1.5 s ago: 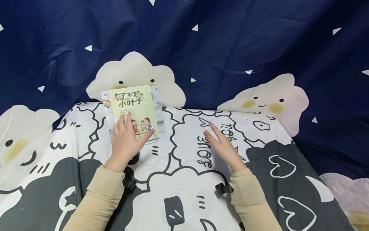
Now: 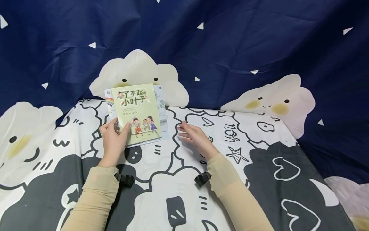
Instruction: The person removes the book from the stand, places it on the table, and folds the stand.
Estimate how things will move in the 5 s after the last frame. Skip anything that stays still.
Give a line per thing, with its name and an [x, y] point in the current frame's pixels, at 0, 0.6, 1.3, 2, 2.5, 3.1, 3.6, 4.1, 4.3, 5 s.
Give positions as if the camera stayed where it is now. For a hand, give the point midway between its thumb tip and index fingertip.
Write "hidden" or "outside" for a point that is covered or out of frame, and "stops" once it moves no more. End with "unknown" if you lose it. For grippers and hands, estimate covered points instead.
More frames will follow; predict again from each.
light green children's book: [136, 113] [136, 113] [136, 113] [138, 112] [142, 112] [144, 111] [147, 108] [147, 104] [148, 103] [157, 91]
left hand: [127, 120] [126, 122] [123, 121] [125, 119] [128, 119] [131, 118] [133, 115] [135, 110] [135, 109] [139, 100]
right hand: [185, 124] [174, 118] [164, 119] [165, 120] [166, 120] [167, 119] [169, 117] [171, 112] [172, 111] [176, 106]

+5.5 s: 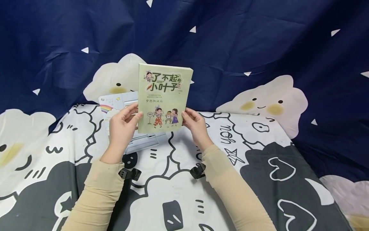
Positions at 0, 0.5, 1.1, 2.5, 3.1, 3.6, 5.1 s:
light green children's book: [163, 100] [177, 106] [190, 124] [206, 136] [219, 136] [227, 138] [231, 146]
left hand: [145, 108] [159, 114] [174, 128] [192, 140] [206, 140] [213, 143] [221, 155]
right hand: [187, 110] [202, 116] [215, 129] [230, 140] [242, 139] [247, 140] [251, 148]

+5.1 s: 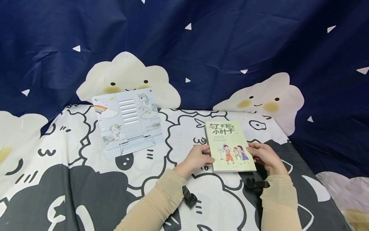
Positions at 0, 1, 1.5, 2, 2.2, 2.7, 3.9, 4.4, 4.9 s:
left hand: [219, 154] [219, 157] [220, 158] [221, 159] [220, 156] [222, 146] [185, 132] [163, 127] [143, 119]
right hand: [248, 146] [249, 151] [249, 152] [249, 149] [251, 144] [249, 135] [232, 133] [220, 134] [204, 128]

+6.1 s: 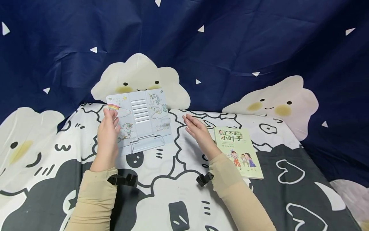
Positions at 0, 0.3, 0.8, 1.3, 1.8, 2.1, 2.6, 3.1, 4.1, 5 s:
pale blue unicorn book stand: [140, 120] [140, 120] [140, 120] [140, 120] [144, 121] [147, 121] [150, 123] [154, 124] [159, 126] [163, 128]
left hand: [114, 110] [106, 111] [114, 112] [120, 112] [121, 113] [122, 113] [127, 115] [128, 115] [135, 114] [150, 116]
right hand: [190, 117] [186, 116] [180, 116] [180, 118] [183, 120] [184, 122] [188, 125] [191, 129] [194, 128] [195, 131]

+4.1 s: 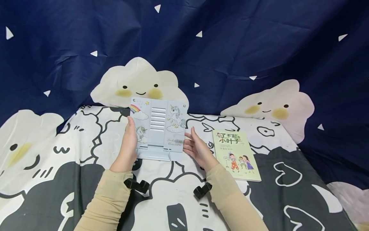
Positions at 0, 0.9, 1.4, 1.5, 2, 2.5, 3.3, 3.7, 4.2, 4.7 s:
pale blue unicorn book stand: [158, 128] [162, 130] [168, 132] [169, 132] [169, 133] [169, 133] [170, 133] [171, 134] stops
left hand: [135, 116] [149, 118] [153, 119] [153, 119] [156, 121] [154, 128] [154, 133] [152, 131] [150, 128] [153, 134]
right hand: [192, 130] [193, 133] [196, 140] [196, 141] [198, 142] [201, 138] [199, 140] [194, 147] [190, 151] [188, 150]

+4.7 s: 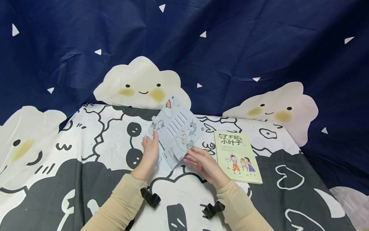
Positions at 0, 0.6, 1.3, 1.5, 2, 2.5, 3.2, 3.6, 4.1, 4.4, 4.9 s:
left hand: [155, 133] [154, 131] [156, 128] [157, 127] [162, 130] [160, 129] [164, 128] [168, 127] [183, 133] [190, 137] [192, 140]
right hand: [189, 150] [188, 152] [181, 160] [182, 160] [181, 159] [178, 163] [178, 161] [189, 150] [207, 135] [212, 132] [212, 137]

